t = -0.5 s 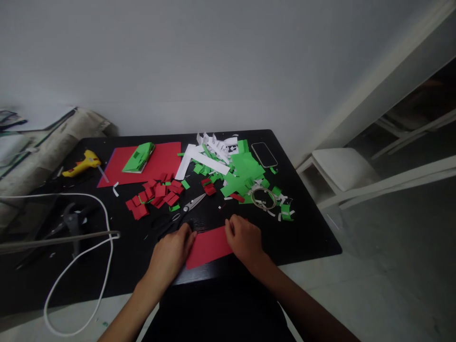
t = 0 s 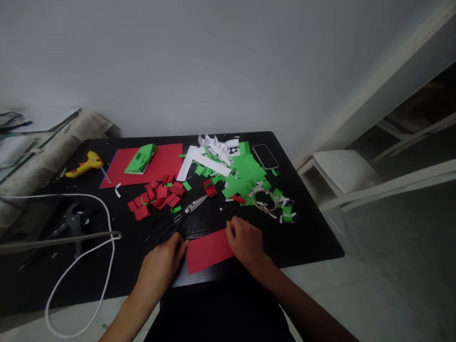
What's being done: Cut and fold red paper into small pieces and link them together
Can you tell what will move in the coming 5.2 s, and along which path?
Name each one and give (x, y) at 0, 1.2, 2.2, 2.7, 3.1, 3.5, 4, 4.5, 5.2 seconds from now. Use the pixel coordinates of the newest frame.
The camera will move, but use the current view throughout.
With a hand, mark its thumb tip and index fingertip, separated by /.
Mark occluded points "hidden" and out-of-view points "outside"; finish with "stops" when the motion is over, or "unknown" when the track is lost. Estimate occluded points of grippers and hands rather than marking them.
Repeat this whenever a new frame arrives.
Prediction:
left hand: (184, 242)/(181, 250) (186, 242)/(183, 250) (177, 268)/(173, 263) (212, 293)/(190, 311) unknown
right hand: (230, 223)/(231, 230) (222, 228)/(222, 233) (246, 242)/(245, 237) (201, 267)/(178, 271) (210, 284)/(184, 302) (217, 227)/(204, 221) (222, 219)/(211, 225) (219, 221)/(209, 227) (217, 221)/(207, 226)

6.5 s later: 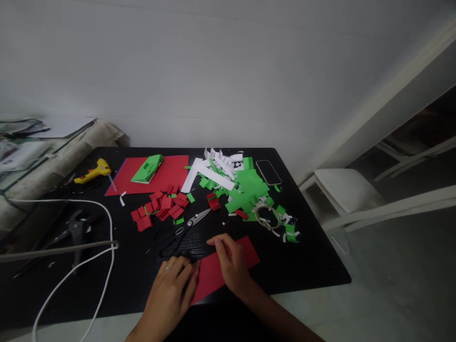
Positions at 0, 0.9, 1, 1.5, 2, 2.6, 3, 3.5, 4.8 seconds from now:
left hand: (195, 272)/(201, 267) (190, 273)/(192, 274) (189, 272)/(192, 274) (190, 272)/(193, 272) (190, 271)/(195, 259) stops
right hand: (217, 239)/(209, 244) (207, 258)/(204, 261) (209, 256)/(205, 260) (225, 247)/(222, 251) (224, 249)/(219, 251) (218, 250)/(213, 248) (237, 243)/(231, 239) (248, 238)/(243, 234) (247, 236)/(246, 242)

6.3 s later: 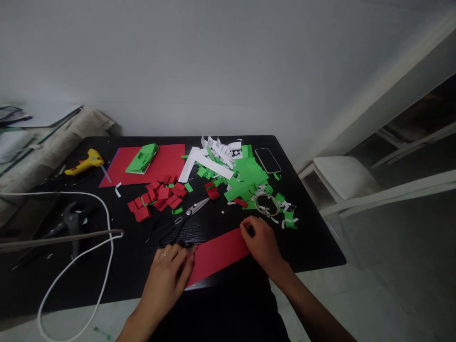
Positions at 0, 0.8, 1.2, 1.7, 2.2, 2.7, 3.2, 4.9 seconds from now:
creased red paper sheet: (216, 256) (216, 265) (208, 244) (217, 216) (222, 215) (220, 219) (215, 223) (217, 195)
left hand: (191, 257)/(197, 248) (213, 284)/(220, 265) (197, 252)/(203, 252) (222, 218)/(220, 221) (220, 218)/(212, 221) (221, 223)/(211, 226) (198, 214)/(197, 215) unknown
right hand: (244, 225)/(242, 229) (230, 290)/(225, 251) (249, 218)/(242, 209) (209, 208)/(212, 199) (214, 207)/(210, 202) (212, 215)/(211, 203) (224, 205)/(217, 205) (236, 188)/(234, 183)

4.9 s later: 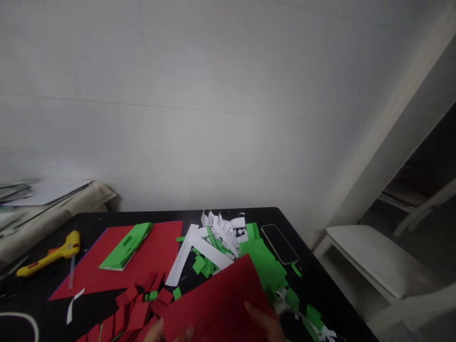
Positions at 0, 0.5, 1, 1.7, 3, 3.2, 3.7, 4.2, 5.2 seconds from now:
creased red paper sheet: (219, 314) (211, 302) (207, 321) (211, 307) outside outside outside outside (184, 334)
right hand: (247, 302)/(243, 285) (248, 301)/(249, 277) (233, 305)/(236, 299) (233, 314)/(236, 286) (233, 340)/outside outside outside outside outside

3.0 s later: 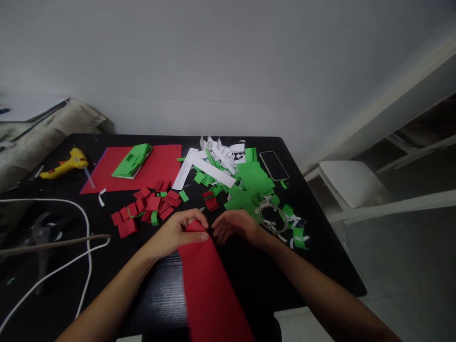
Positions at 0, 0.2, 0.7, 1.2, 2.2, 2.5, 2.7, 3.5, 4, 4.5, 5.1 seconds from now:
creased red paper sheet: (210, 290) (220, 279) (221, 273) (203, 239) (188, 213) (179, 210) (182, 211) (201, 246) (204, 253) (193, 233) (205, 256)
left hand: (210, 234)/(205, 230) (216, 237)/(212, 223) (210, 221)/(207, 218) (183, 196)/(176, 195) (198, 208)/(195, 206) (191, 203)/(187, 203) (184, 197)/(180, 197) (210, 224)/(205, 219) (204, 215)/(193, 204) (187, 199)/(182, 195) (210, 220)/(200, 214)
right hand: (225, 216)/(213, 229) (211, 234)/(213, 235) (211, 238)/(217, 237) (213, 235)/(221, 236) (214, 227)/(219, 235) (215, 227)/(220, 234) (215, 229)/(221, 236) (212, 237)/(216, 244) (213, 240)/(217, 246) (217, 249)/(222, 253) (211, 240)/(221, 248)

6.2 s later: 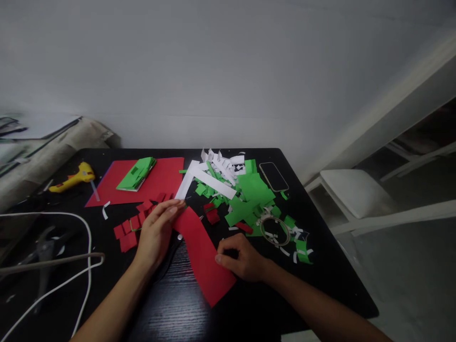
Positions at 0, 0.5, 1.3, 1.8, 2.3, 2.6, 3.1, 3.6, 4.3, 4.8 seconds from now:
creased red paper sheet: (203, 252) (202, 244) (220, 282) (214, 284) (220, 283) (218, 283) (216, 296) stops
left hand: (178, 207)/(178, 202) (186, 210)/(185, 201) (203, 225)/(202, 217) (205, 229)/(202, 224) (205, 231)/(200, 223) (208, 233)/(210, 228) (213, 239)/(212, 243) stops
right hand: (215, 259)/(224, 267) (221, 254)/(223, 249) (219, 230)/(221, 230) (222, 233)/(216, 230) (220, 236)/(223, 210) (216, 238)/(221, 227) (215, 238)/(216, 238) (215, 242)/(216, 243) stops

